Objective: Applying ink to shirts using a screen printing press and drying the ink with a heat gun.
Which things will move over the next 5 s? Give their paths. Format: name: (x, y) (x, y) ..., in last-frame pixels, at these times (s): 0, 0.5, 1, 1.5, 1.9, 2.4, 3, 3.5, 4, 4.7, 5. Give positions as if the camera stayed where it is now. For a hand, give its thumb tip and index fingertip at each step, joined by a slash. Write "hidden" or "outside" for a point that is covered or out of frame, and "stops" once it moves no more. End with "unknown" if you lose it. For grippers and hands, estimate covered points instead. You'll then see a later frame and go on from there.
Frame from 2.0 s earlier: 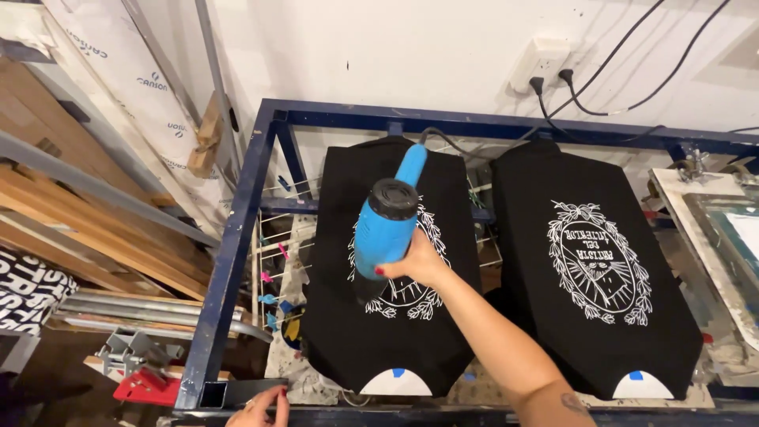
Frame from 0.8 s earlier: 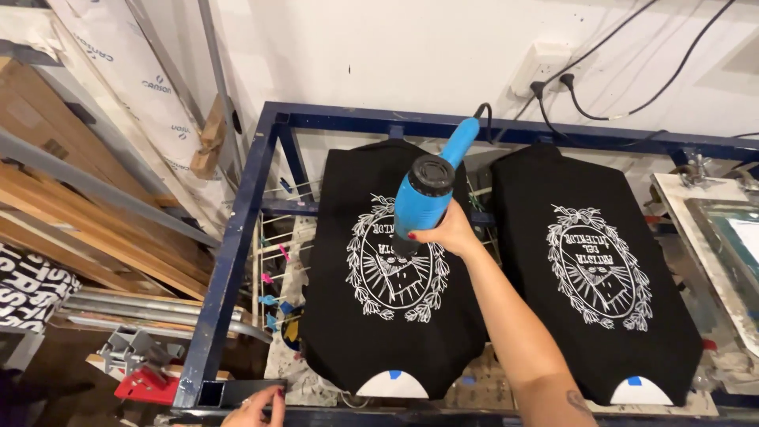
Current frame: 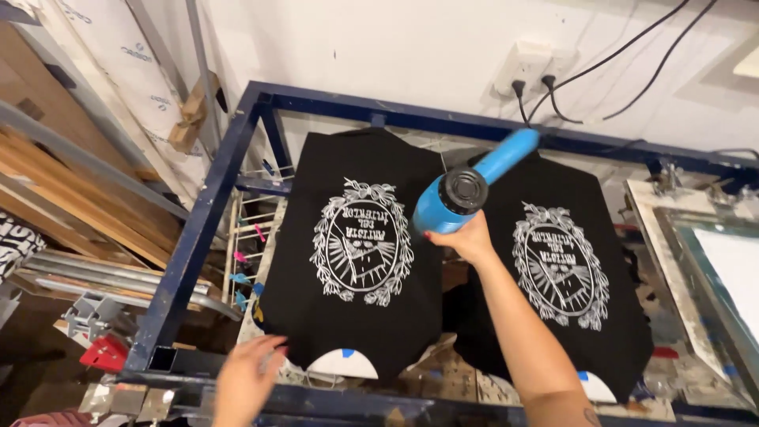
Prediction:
blue heat gun: (454, 199) (426, 150) (586, 222) (756, 296) (696, 279) (690, 276) (682, 271) (685, 273) (657, 264) (624, 248) (623, 243)
left hand: (282, 352)/(283, 340) (370, 292)/(352, 255) (375, 208)/(358, 182) (419, 273)/(413, 244) (364, 297)/(332, 278) (438, 372)/(427, 340) (449, 376)/(439, 363) (439, 378)/(436, 353) (446, 382)/(460, 365) (464, 386)/(459, 371) (466, 386)/(462, 372)
right hand: (426, 233)/(440, 201) (400, 179)/(418, 151) (537, 267)/(559, 217) (679, 317)/(705, 285) (665, 317)/(675, 274) (654, 303)/(671, 267) (651, 301)/(664, 261) (650, 307)/(660, 261) (632, 297)/(644, 251) (597, 275)/(614, 242) (600, 279)/(604, 238)

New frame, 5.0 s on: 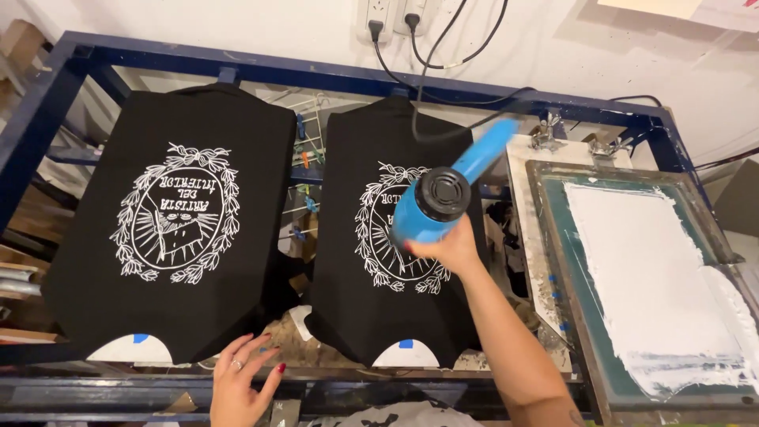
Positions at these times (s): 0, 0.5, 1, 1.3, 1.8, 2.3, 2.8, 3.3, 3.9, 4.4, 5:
blue heat gun: (433, 205) (412, 189) (399, 161) (399, 167) (422, 207) (449, 206) (478, 214) (499, 225) (513, 202) (496, 174) (465, 159)
left hand: (280, 366)/(278, 351) (282, 367)/(280, 354) (280, 370)/(279, 359) (278, 367)/(277, 356) (279, 365)/(279, 356) (269, 362)/(218, 327) (270, 360)/(270, 350) (270, 360)/(271, 351) (273, 360)/(274, 351) stops
right hand: (405, 245)/(418, 200) (383, 233)/(394, 191) (371, 196)/(394, 151) (376, 201)/(398, 149) (403, 256)/(400, 218) (422, 249)/(431, 208) (446, 246)/(464, 206) (469, 271)/(478, 228) (483, 239)/(498, 197) (459, 204)/(487, 170) (431, 188)/(454, 154)

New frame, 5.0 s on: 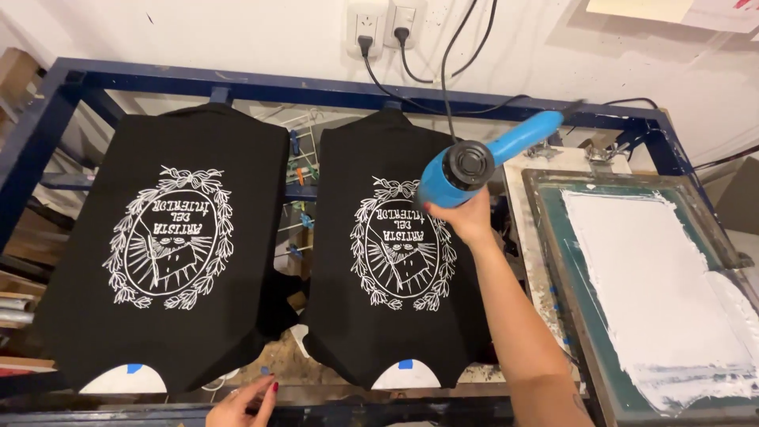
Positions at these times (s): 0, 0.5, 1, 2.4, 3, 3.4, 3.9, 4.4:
blue heat gun: (458, 173) (408, 170) (390, 164) (444, 136) (463, 140) (480, 134) (511, 156) (548, 142)
left hand: (273, 386)/(274, 379) (273, 387)/(275, 380) (273, 388)/(273, 380) (295, 382)/(299, 373) (398, 281)/(375, 243) (395, 270)/(373, 235) (413, 219)/(400, 183) (458, 325)/(467, 282)
right hand: (425, 203)/(447, 168) (385, 214)/(396, 172) (367, 206)/(376, 162) (418, 173)/(436, 134) (432, 183)/(452, 141) (446, 179)/(465, 140) (478, 201)/(499, 155) (497, 183)/(533, 134)

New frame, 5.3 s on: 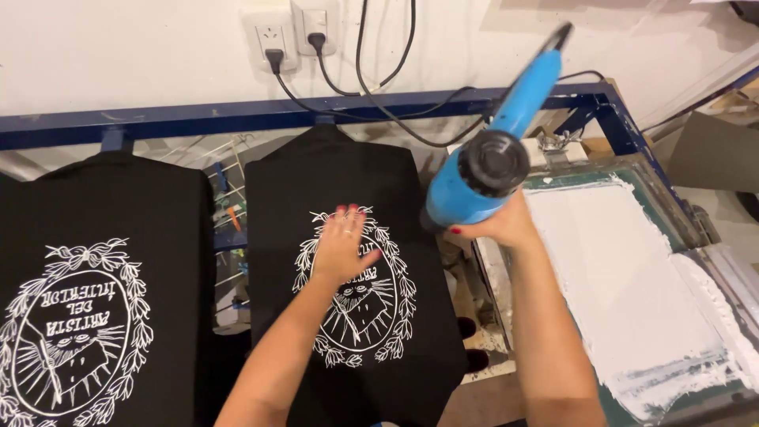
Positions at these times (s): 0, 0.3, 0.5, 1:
blue heat gun: (480, 177) (506, 182) (503, 195) (409, 243)
left hand: (381, 252)/(362, 213) (422, 313)/(405, 263) (416, 366)/(415, 317) outside/(324, 415)
right hand: (450, 230)/(468, 168) (473, 233)/(492, 172) (460, 257)/(471, 196) (397, 305)/(393, 251)

